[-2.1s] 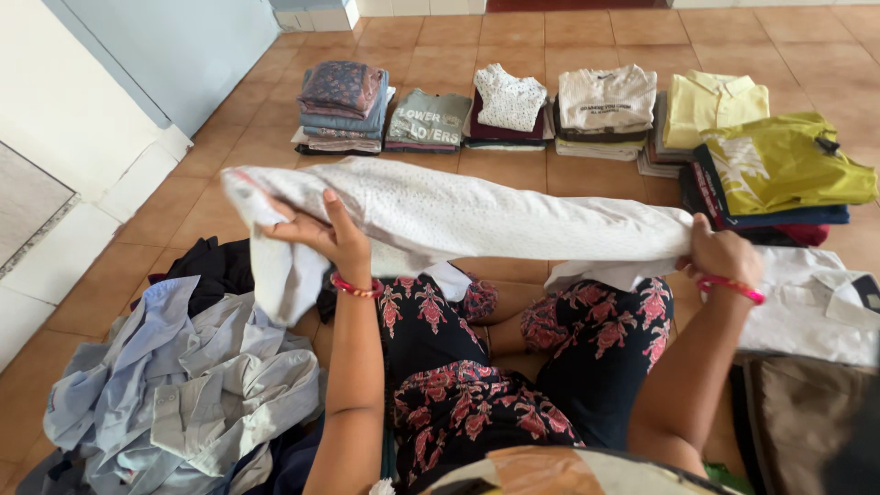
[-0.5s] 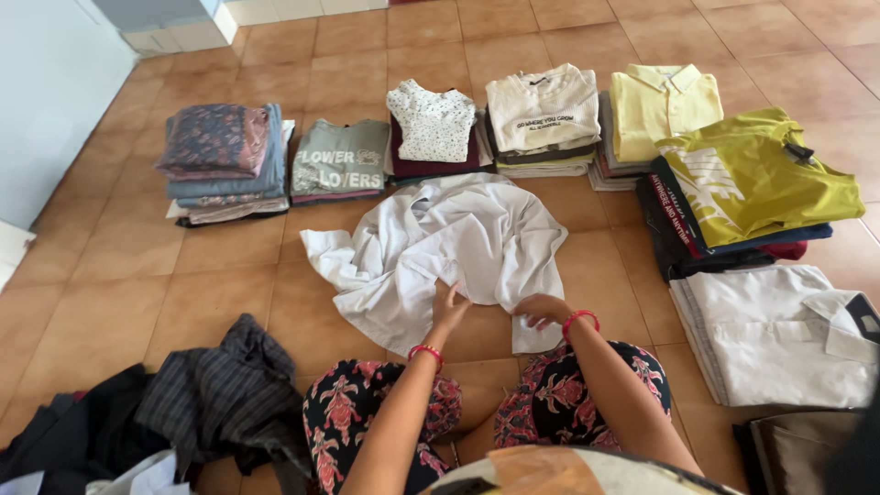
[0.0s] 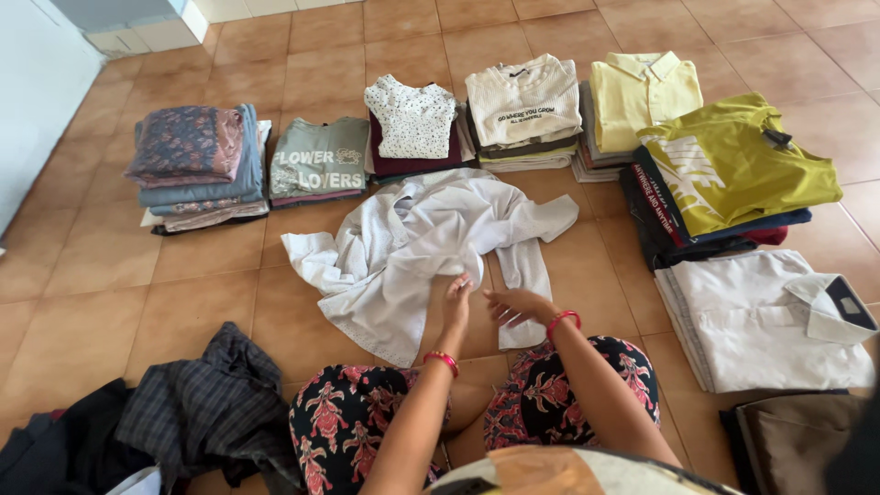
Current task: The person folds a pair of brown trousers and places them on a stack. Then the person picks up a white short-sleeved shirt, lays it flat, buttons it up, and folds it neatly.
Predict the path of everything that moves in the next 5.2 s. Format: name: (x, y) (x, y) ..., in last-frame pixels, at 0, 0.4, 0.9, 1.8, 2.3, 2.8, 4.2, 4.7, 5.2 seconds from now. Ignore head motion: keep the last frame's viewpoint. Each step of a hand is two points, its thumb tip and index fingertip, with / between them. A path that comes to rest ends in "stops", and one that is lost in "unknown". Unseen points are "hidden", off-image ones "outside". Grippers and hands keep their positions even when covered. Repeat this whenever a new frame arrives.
white speckled button-up shirt: (429, 247) (432, 277) (490, 289) (466, 196) (445, 285) (454, 314) (458, 393) (453, 369) (452, 377)
left hand: (472, 281)/(469, 273) (484, 328)/(496, 327) (399, 321)/(414, 310) (231, 208)/(247, 181) (232, 363)/(258, 338) (197, 411)/(228, 369) (410, 346)/(406, 337) (394, 311)/(387, 303) (397, 327)/(411, 312)
right hand: (500, 286)/(495, 303) (499, 272)/(499, 274) (619, 274)/(596, 259) (805, 175)/(773, 144) (697, 306)/(687, 307) (700, 330)/(692, 320) (545, 355)/(530, 346) (515, 289)/(514, 280) (509, 290)/(501, 284)

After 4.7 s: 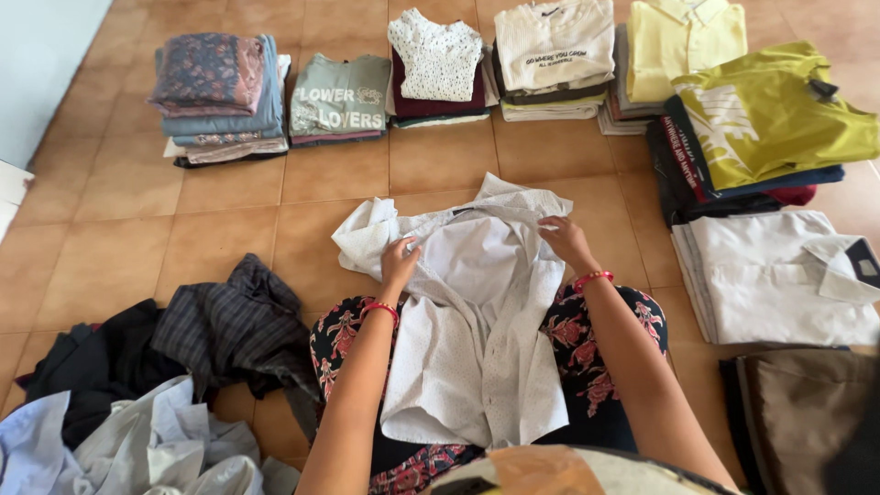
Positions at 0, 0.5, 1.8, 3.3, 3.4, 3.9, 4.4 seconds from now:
white speckled button-up shirt: (474, 305) (476, 308) (474, 316) (471, 323) stops
left hand: (419, 247)/(413, 239) (425, 258)/(440, 244) (451, 272)/(448, 266) (460, 278)/(459, 281) (458, 276)/(459, 283) (457, 272)/(466, 273) (464, 283)/(462, 281)
right hand: (541, 232)/(541, 224) (537, 229)/(529, 224) (482, 282)/(480, 275) (467, 294)/(467, 285) (467, 293)/(469, 285) (468, 281)/(468, 272) (471, 282)/(469, 273)

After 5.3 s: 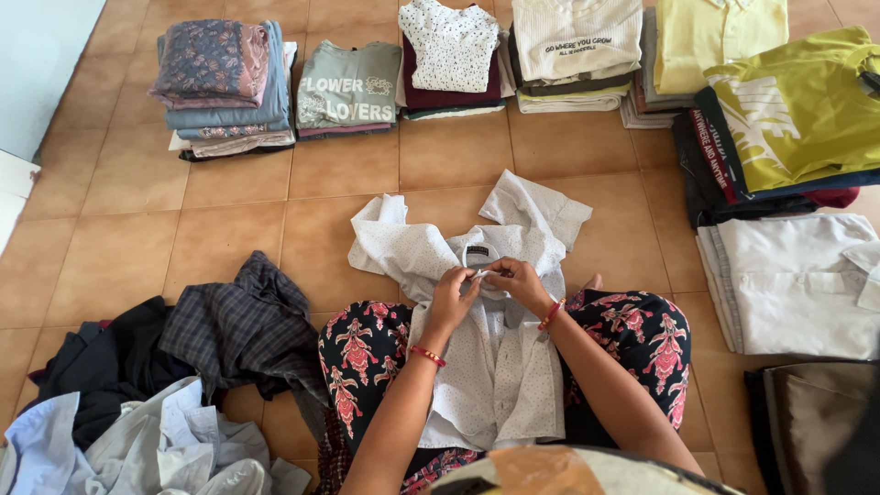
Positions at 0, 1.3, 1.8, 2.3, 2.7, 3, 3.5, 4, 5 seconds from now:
white speckled button-up shirt: (484, 327) (483, 323) (481, 318) (483, 319) (489, 314) (495, 287) (494, 288) (492, 279) (490, 274)
left hand: (479, 280)/(473, 274) (482, 281)/(474, 275) (423, 247)/(427, 224) (409, 239)/(407, 232) (393, 254)/(387, 246) (374, 206)/(361, 192) (468, 267)/(466, 242) (490, 302)/(486, 277) (490, 303)/(484, 270)
right hand: (488, 278)/(485, 272) (487, 274)/(491, 274) (540, 228)/(542, 218) (569, 204)/(571, 199) (650, 207)/(652, 206) (658, 179)/(657, 171) (542, 232)/(541, 227) (494, 253)/(491, 250) (502, 191)/(489, 177)

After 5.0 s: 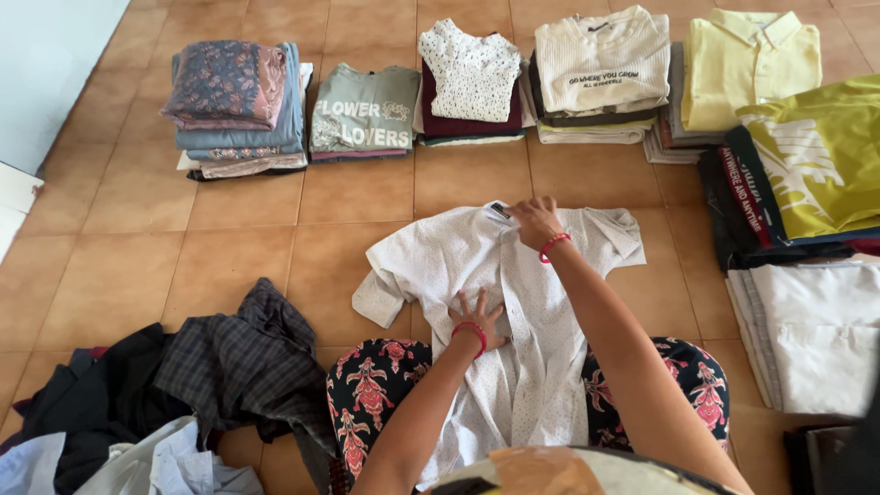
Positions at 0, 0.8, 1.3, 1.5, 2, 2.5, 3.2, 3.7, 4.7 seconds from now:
left hand: (507, 343)/(501, 306) (500, 338)/(494, 309) (503, 335)/(494, 305) (500, 334)/(494, 310) (498, 301)/(502, 291) (500, 281)/(503, 276) stops
right hand: (521, 227)/(508, 212) (510, 207)/(519, 196) (538, 276)/(541, 261) (516, 321)/(523, 304) (503, 313)/(520, 301) (508, 278)/(516, 276) (515, 272)/(518, 272) (509, 273)/(512, 274) (508, 276)/(511, 274)

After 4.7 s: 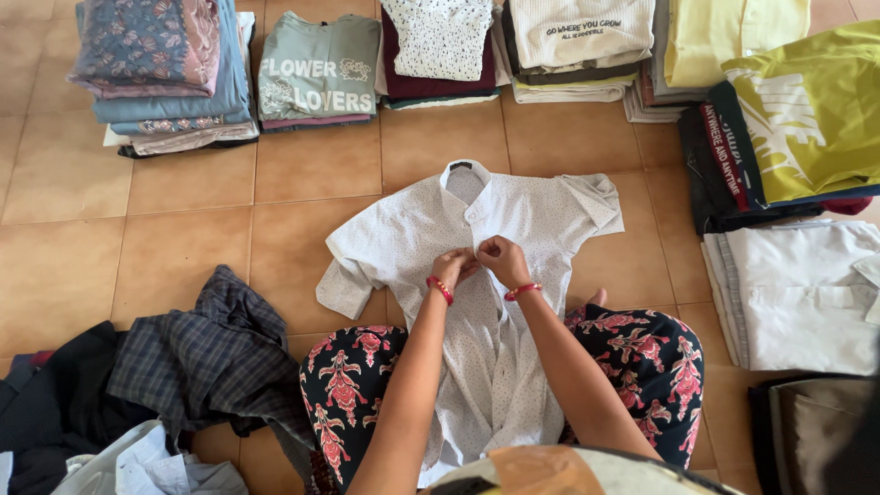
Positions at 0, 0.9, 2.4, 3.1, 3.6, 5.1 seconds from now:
white speckled button-up shirt: (478, 289) (480, 290) (479, 304) (485, 299) (484, 298) (480, 311)
left hand: (470, 251)/(473, 251) (469, 248)/(471, 259) (465, 264)/(455, 250) (488, 299)/(481, 291) (481, 288)/(485, 292) (476, 295)/(481, 299)
right hand: (480, 254)/(483, 251) (477, 254)/(477, 249) (477, 301)/(490, 289) (497, 294)/(502, 292) (496, 288)/(499, 286) (483, 304)/(485, 302)

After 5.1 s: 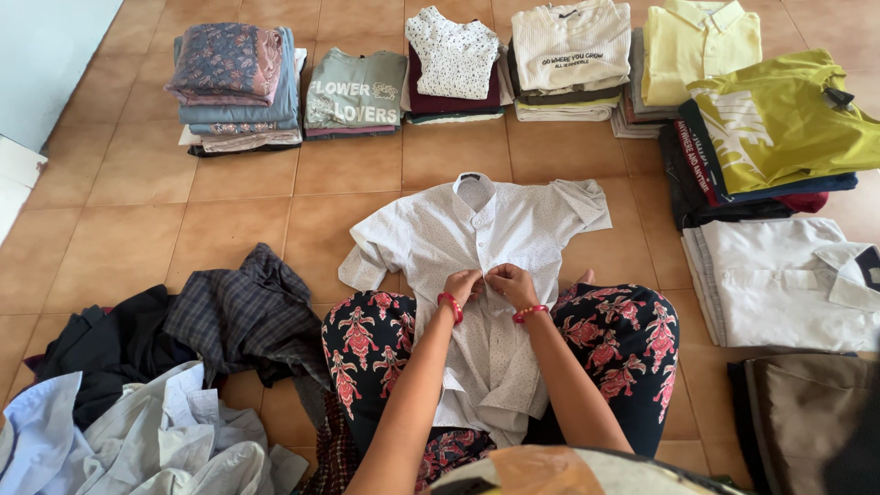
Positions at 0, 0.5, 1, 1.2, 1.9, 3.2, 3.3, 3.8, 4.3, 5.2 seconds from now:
left hand: (482, 267)/(486, 273) (485, 268)/(486, 275) (480, 271)/(478, 262) (482, 291)/(480, 278) (489, 322)/(485, 318) (492, 312)/(490, 304) (494, 312)/(491, 304) (494, 313)/(492, 305) (491, 311)/(489, 304) (486, 305)/(491, 309)
right hand: (487, 275)/(489, 274) (486, 279)/(488, 272) (495, 273)/(500, 267) (489, 302)/(493, 294) (505, 298)/(508, 297) (501, 304)/(498, 293) (501, 305)/(498, 292) (505, 305)/(500, 286) (507, 302)/(501, 291) (492, 316)/(493, 300)

